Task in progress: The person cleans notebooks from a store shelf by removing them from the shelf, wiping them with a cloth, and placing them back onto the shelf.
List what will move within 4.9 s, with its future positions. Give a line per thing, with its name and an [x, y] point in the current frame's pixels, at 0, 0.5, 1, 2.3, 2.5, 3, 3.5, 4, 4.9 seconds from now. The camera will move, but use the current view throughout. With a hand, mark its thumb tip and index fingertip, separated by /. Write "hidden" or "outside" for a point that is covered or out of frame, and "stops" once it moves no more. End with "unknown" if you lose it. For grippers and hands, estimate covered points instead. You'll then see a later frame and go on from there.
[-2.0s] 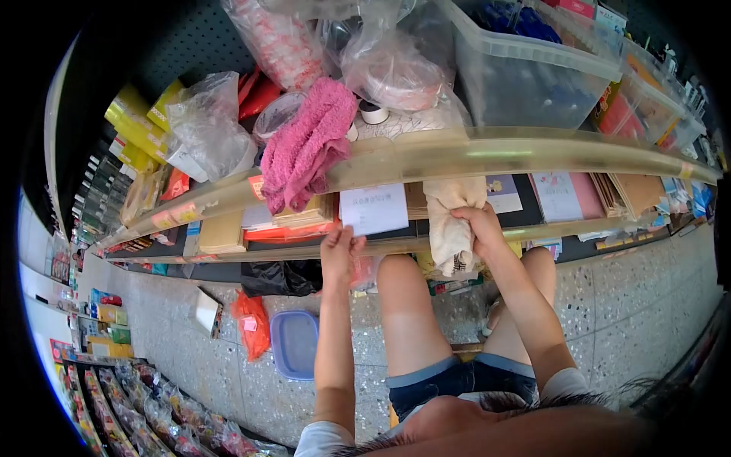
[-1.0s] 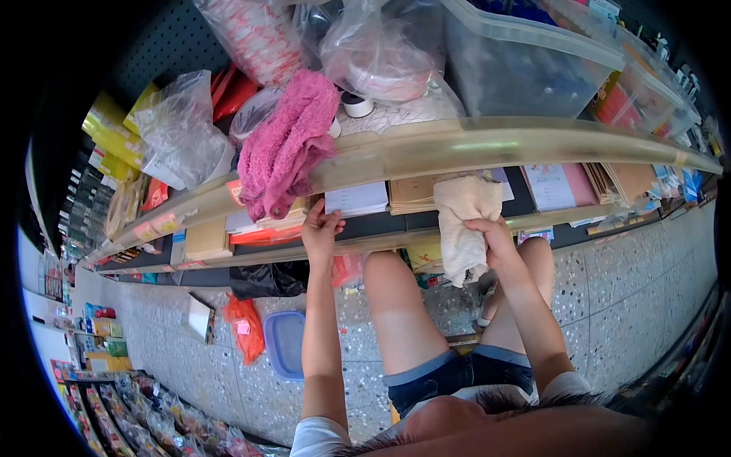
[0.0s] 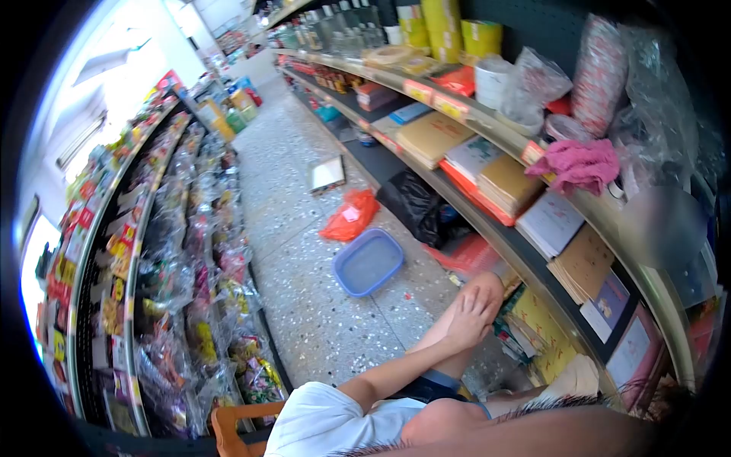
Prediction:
cream cleaning cloth: hidden hidden hidden [562, 435] [560, 447] [566, 438] [567, 432] [571, 424] outside
white notebook with rabbit cover: [629, 350] [629, 350] [629, 350] [629, 350] [629, 350] [629, 357] [627, 358] [629, 357] [630, 389]
left hand: [490, 328]/[495, 299] [489, 334]/[499, 309] [489, 334]/[500, 308] [509, 319]/[512, 310] [566, 355]/[559, 353] [626, 350]/[622, 332] [624, 348]/[620, 330] [626, 342]/[625, 330] [625, 370]/[627, 369]

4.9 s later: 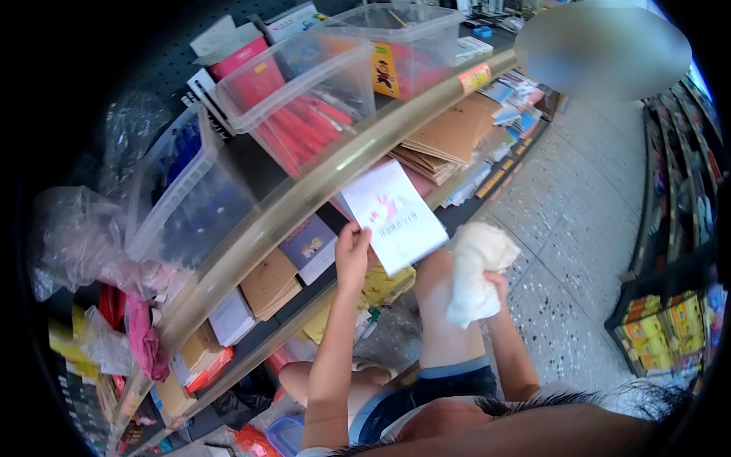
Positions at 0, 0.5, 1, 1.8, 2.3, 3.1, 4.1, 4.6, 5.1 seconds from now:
cream cleaning cloth: [479, 270] [429, 295] [426, 282] [448, 284] [486, 318] [433, 305] [452, 300] [469, 295] [402, 312]
white notebook with rabbit cover: [394, 216] [449, 324] [440, 315] [434, 305] [430, 304] [426, 304] [427, 300] [429, 304] [376, 311]
left hand: [368, 231]/[368, 226] [424, 313]/[426, 309] [413, 310]/[416, 304] [412, 308]/[416, 305] [405, 309]/[406, 305] [413, 317]/[422, 311] [417, 319]/[419, 315] [418, 316]/[409, 304] [376, 319]/[381, 324]
right hand: [484, 278]/[471, 258] [444, 302]/[428, 289] [443, 295]/[423, 279] [464, 298]/[452, 282] [490, 315]/[487, 302] [449, 324]/[437, 301] [462, 318]/[457, 301] [470, 298]/[467, 284] [408, 316]/[399, 298]

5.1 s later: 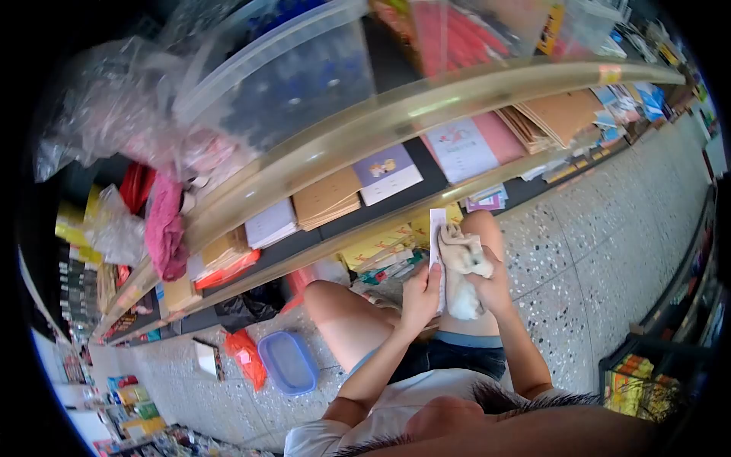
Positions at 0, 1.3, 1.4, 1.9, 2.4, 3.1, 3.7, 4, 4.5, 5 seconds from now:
cream cleaning cloth: [463, 267] [448, 254] [451, 254] [452, 254] [454, 255] [467, 254] [487, 252] [483, 253] [482, 253] [504, 250]
white notebook with rabbit cover: [437, 257] [275, 223] [275, 223] [275, 222] [271, 223] [274, 215] stops
white notebook with rabbit cover: [460, 149] [460, 149] [460, 149] [460, 149] [460, 149] [460, 149] [456, 145] [459, 144] [459, 144] [476, 136]
left hand: [437, 267]/[437, 272] [245, 211]/[239, 203] [246, 212]/[240, 204] [261, 216]/[248, 207] [274, 239]/[249, 229] [432, 158]/[428, 157] [441, 144]/[417, 142] [442, 143]/[423, 132] [442, 146]/[418, 137] [453, 127]/[448, 120]
right hand: [466, 274]/[465, 253] [452, 254]/[452, 221] [454, 257]/[453, 221] [456, 258]/[452, 227] [457, 259]/[459, 221] [474, 259]/[465, 234] [495, 256]/[484, 235] [492, 258]/[480, 236] [491, 256]/[480, 234] [513, 252]/[503, 228]

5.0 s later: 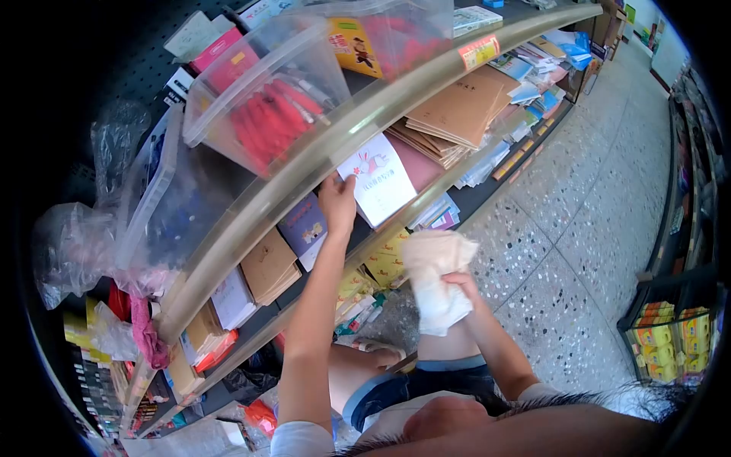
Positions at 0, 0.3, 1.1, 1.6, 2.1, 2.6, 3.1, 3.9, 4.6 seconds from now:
cream cleaning cloth: [437, 276] [526, 248] [477, 240] [486, 336] [430, 319] [480, 302] [467, 303] [478, 258] [490, 303]
white notebook with rabbit cover: [376, 178] [436, 269] [436, 303] [432, 302] [429, 291] [433, 304] [435, 300] [432, 302] [421, 297]
left hand: [352, 178]/[348, 172] [411, 269]/[410, 260] [413, 304]/[416, 300] [407, 304]/[417, 304] [407, 301]/[417, 302] [408, 306]/[404, 300] [444, 311]/[450, 305] [414, 312]/[421, 311] [399, 308]/[407, 307]
right hand: [444, 278]/[433, 255] [524, 262]/[528, 242] [484, 260]/[474, 237] [495, 345]/[474, 338] [451, 329]/[433, 314] [476, 301]/[472, 288] [475, 314]/[468, 289] [472, 261]/[469, 242] [497, 301]/[489, 286]

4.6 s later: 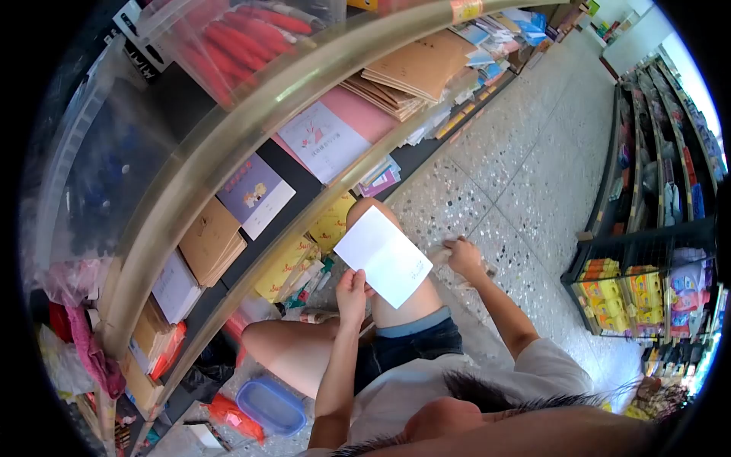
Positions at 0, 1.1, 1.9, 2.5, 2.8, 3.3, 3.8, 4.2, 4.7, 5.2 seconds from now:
cream cleaning cloth: [448, 258] [349, 249] [315, 273] [295, 287] [290, 290] [298, 290] [311, 285] [309, 290] [316, 284] [318, 284]
white notebook with rabbit cover: [383, 256] [334, 281] [291, 299] [235, 300] [195, 301] [178, 299] [177, 294] [178, 292] stops
left hand: [360, 270]/[368, 268] [329, 288]/[334, 290] [283, 357]/[275, 348] [234, 358]/[234, 348] [199, 348]/[198, 340] [177, 339]/[174, 334] [170, 328]/[172, 326] [167, 325]/[171, 323] [171, 320]/[167, 317] [172, 318]/[168, 316]
right hand: [455, 256]/[445, 241] [366, 255]/[349, 227] unknown

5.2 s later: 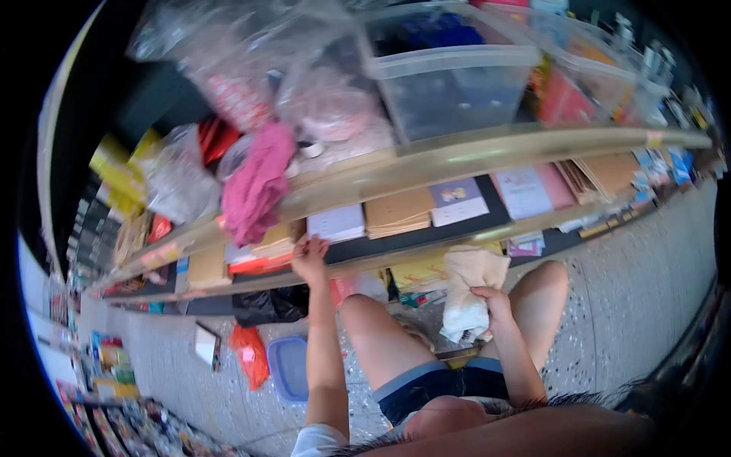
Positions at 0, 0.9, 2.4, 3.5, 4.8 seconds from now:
cream cleaning cloth: [472, 290] [544, 298] [582, 291] [559, 323] [580, 309]
white notebook with rabbit cover: [523, 191] [525, 187] [549, 320] [542, 288] [547, 295]
left hand: [313, 237]/[309, 234] [510, 189]/[495, 183] [532, 312]/[533, 301] [523, 293]/[524, 287] [557, 316]/[556, 305]
right hand: [472, 290]/[471, 279] [551, 302]/[546, 277] [580, 308]/[588, 285] [560, 332]/[562, 321] [578, 320]/[583, 300]

